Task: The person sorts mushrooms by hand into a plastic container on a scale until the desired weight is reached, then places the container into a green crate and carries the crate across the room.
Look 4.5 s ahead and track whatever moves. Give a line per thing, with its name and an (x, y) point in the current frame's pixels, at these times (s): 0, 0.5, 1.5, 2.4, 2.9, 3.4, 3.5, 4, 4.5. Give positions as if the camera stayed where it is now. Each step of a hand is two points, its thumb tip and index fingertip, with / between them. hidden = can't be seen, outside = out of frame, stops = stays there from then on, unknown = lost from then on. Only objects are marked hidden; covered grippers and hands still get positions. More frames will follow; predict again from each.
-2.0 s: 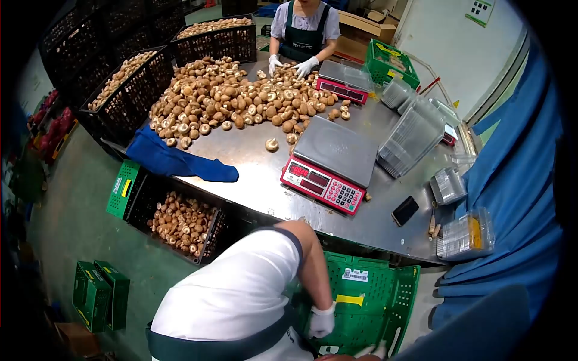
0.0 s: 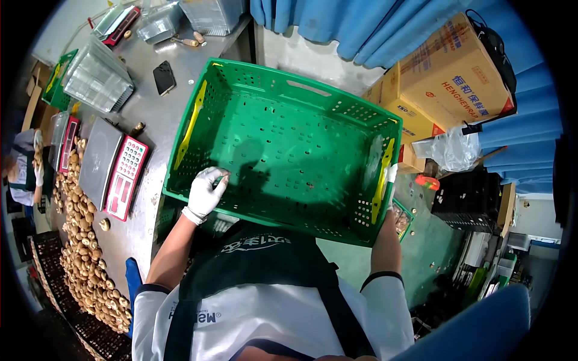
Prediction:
green plastic crate: (284, 153) (284, 152) (284, 159) (270, 147) (178, 117) stops
clear plastic clamshell container: hidden hidden hidden hidden hidden hidden hidden (86, 152) (93, 177)
single upturned shiitake mushroom: (105, 224) (105, 224) (105, 224) (105, 224) (105, 224) (105, 224) (125, 214) (121, 209) (119, 229)
left hand: (227, 178)/(227, 175) (226, 179)/(226, 176) (357, 194)/(354, 194) (181, 223)/(177, 210) (151, 259)/(148, 255) (103, 236)/(96, 236) (103, 229)/(94, 230) (97, 218)/(87, 219) (97, 247)/(91, 252)
right hand: (381, 175)/(381, 174) (391, 222)/(389, 221) (385, 177)/(387, 173) (352, 31)/(351, 24) (86, 79)/(83, 78) (83, 59)/(88, 57) (91, 47)/(96, 46) (80, 145)/(82, 145) (90, 234)/(86, 230)

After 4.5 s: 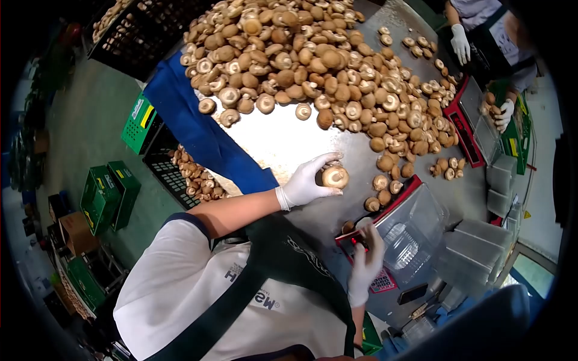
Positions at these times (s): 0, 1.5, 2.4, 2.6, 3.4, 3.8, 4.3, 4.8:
small brown mushroom: hidden hidden hidden hidden hidden (262, 151) (262, 151) (201, 171)
left hand: (338, 194)/(338, 155) (314, 166)/(323, 139) (302, 159)/(312, 133) (258, 148)/(244, 121) (315, 140)/(317, 113) (263, 171)/(260, 138) (306, 164)/(311, 144) (213, 174)/(213, 153)
right hand: (359, 247)/(370, 228) (347, 159)/(360, 143) (353, 170)/(374, 158) (349, 201)/(374, 200) (369, 164)/(370, 153) (361, 195)/(366, 185) (344, 170)/(354, 161) (343, 199)/(363, 190)

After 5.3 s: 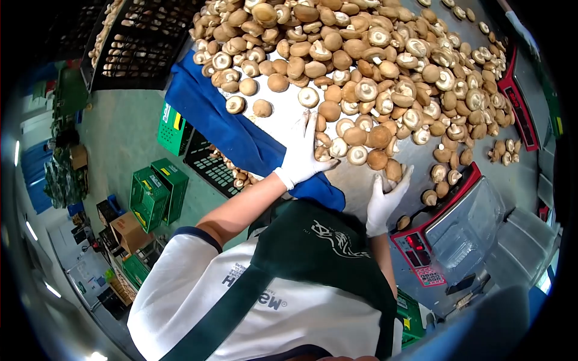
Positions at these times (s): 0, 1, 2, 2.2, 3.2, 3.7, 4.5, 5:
handful of shiitake mushrooms: (357, 144) (356, 146) (459, 254) stops
small handful of shiitake mushrooms: hidden hidden hidden hidden hidden hidden (370, 165) (340, 159)
left hand: (334, 161)/(313, 113) (358, 142)/(355, 124) (456, 254)/(476, 244) (430, 138)/(435, 120) (324, 144)/(331, 132) (315, 138)/(335, 140) (329, 151)/(328, 100) (337, 171)/(350, 143)
right hand: (379, 176)/(412, 167) (365, 150)/(378, 136) (476, 268)/(482, 261) (485, 276)/(496, 270) (400, 162)/(413, 150) (345, 162)/(360, 142) (364, 185)/(395, 169) (343, 183)/(362, 155)

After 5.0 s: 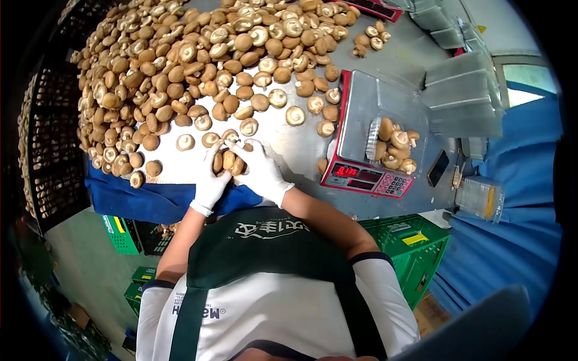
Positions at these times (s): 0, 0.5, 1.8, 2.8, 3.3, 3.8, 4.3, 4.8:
clear plastic clamshell container: (394, 131) (394, 131) (394, 131) (394, 131) (392, 141) stops
small handful of shiitake mushrooms: (229, 161) (378, 145) (387, 133) stops
left hand: (228, 171)/(220, 143) (385, 168)/(403, 127) (254, 139)/(236, 120) (377, 77)/(364, 72) (374, 158)/(369, 142) (372, 163)/(366, 158) (350, 162)/(348, 153) (391, 118)/(382, 91)
right hand: (237, 175)/(230, 143) (384, 176)/(408, 146) (439, 172)/(446, 158) (447, 179)/(450, 167) (426, 172)/(426, 160) (415, 174)/(416, 158) (429, 180)/(427, 169) (400, 197)/(393, 183)

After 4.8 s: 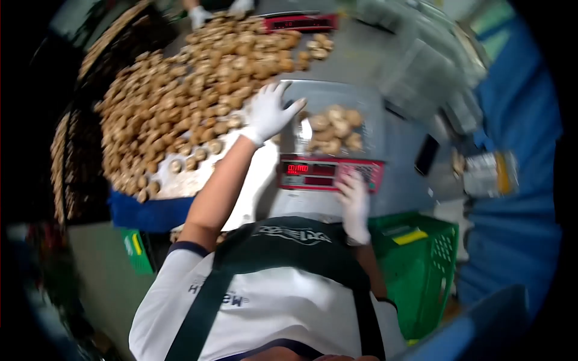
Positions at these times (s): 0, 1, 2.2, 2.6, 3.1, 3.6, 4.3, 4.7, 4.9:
clear plastic clamshell container: hidden hidden (363, 111) (315, 129) stops
left hand: (300, 101)/(287, 84) (243, 173)/(239, 162) (149, 194)/(135, 194) (167, 174)/(147, 169) (172, 128)/(163, 125) (186, 155)/(176, 134) (175, 156)/(165, 146) (176, 157)/(166, 147) (176, 160)/(166, 150)
right hand: (356, 182)/(352, 171) (456, 232)/(467, 235) (368, 162)/(368, 148) (242, 200)/(254, 169) (199, 122)/(213, 115) (198, 135)/(204, 125) (190, 153)/(187, 143) (197, 98)/(197, 87) (199, 103)/(197, 97)

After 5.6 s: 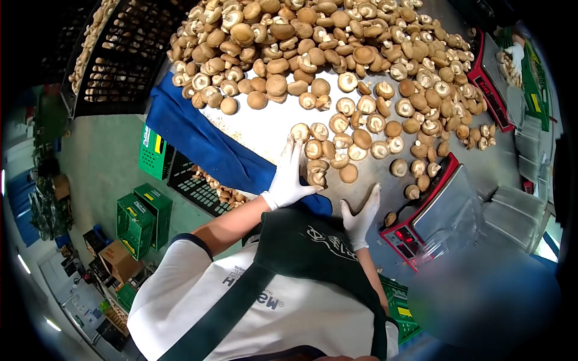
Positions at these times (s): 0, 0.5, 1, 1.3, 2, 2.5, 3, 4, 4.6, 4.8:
large handful of shiitake mushrooms: (348, 143) (348, 143) (348, 143) (348, 143) (344, 132) (357, 103) (390, 136) (457, 258) (455, 246) (455, 246)
left hand: (319, 190)/(298, 138) (325, 148)/(296, 108) (286, 135)/(285, 118) (233, 191)/(238, 184) (331, 150)/(300, 109) (362, 114)/(346, 80) (392, 155)/(383, 115) (449, 267)/(463, 255) (414, 176)/(424, 172) (402, 184)/(408, 177)
right hand: (343, 203)/(376, 185) (349, 165)/(388, 145) (334, 117)/(338, 104) (295, 200)/(300, 170) (359, 150)/(404, 137) (363, 107)/(377, 93) (403, 160)/(415, 133) (459, 259)/(465, 253) (465, 265)/(477, 258) (430, 234)/(444, 221)

